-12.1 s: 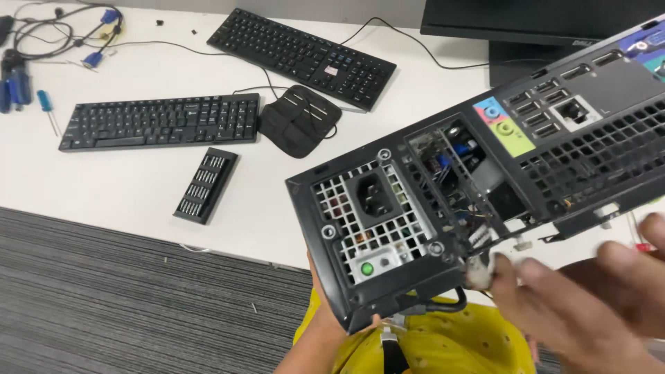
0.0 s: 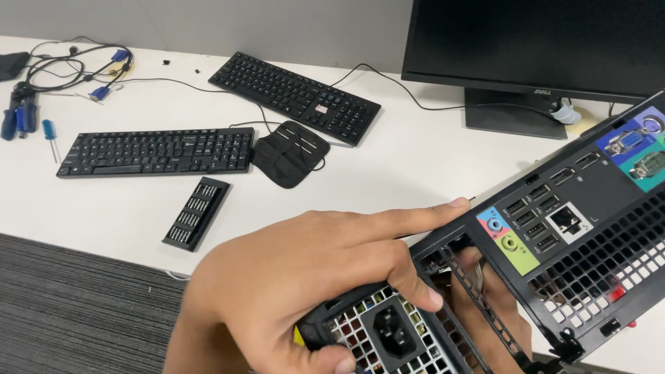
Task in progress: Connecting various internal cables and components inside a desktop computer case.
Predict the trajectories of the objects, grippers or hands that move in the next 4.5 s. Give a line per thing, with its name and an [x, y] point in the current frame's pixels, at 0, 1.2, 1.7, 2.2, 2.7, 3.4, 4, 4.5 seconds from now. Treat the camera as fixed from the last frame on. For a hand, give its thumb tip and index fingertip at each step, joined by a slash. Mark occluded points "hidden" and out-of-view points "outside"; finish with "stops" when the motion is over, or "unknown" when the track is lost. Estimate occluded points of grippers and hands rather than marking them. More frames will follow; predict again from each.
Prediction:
black desktop computer case: [519, 265] [577, 261] [570, 262] [563, 252] [542, 235] [511, 244] [500, 247] [495, 248]
white wire bundle with black connector: hidden hidden hidden hidden [489, 324] outside outside [532, 369]
left hand: [323, 362]/[398, 303] [492, 328]/[513, 271] [491, 338]/[504, 276] [471, 332]/[503, 272] outside/[499, 235] outside/[485, 238] [446, 365]/[481, 234] [439, 360]/[481, 233]

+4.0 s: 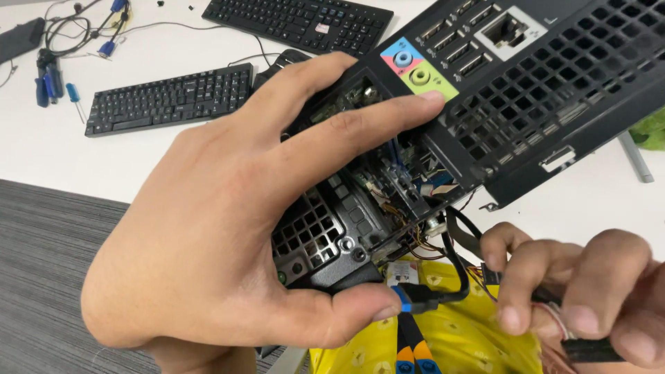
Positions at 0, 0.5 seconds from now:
white wire bundle with black connector: [556, 317] [549, 305]
right hand: [615, 331]/[626, 327] [541, 320]/[587, 341]

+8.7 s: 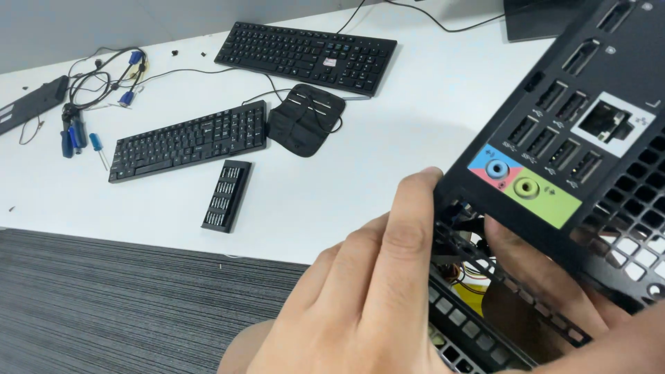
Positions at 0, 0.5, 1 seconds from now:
black desktop computer case: [551, 208] [559, 213] [594, 192]
left hand: [451, 271]/[411, 175] [605, 322]/[582, 256] [566, 305]/[500, 207]

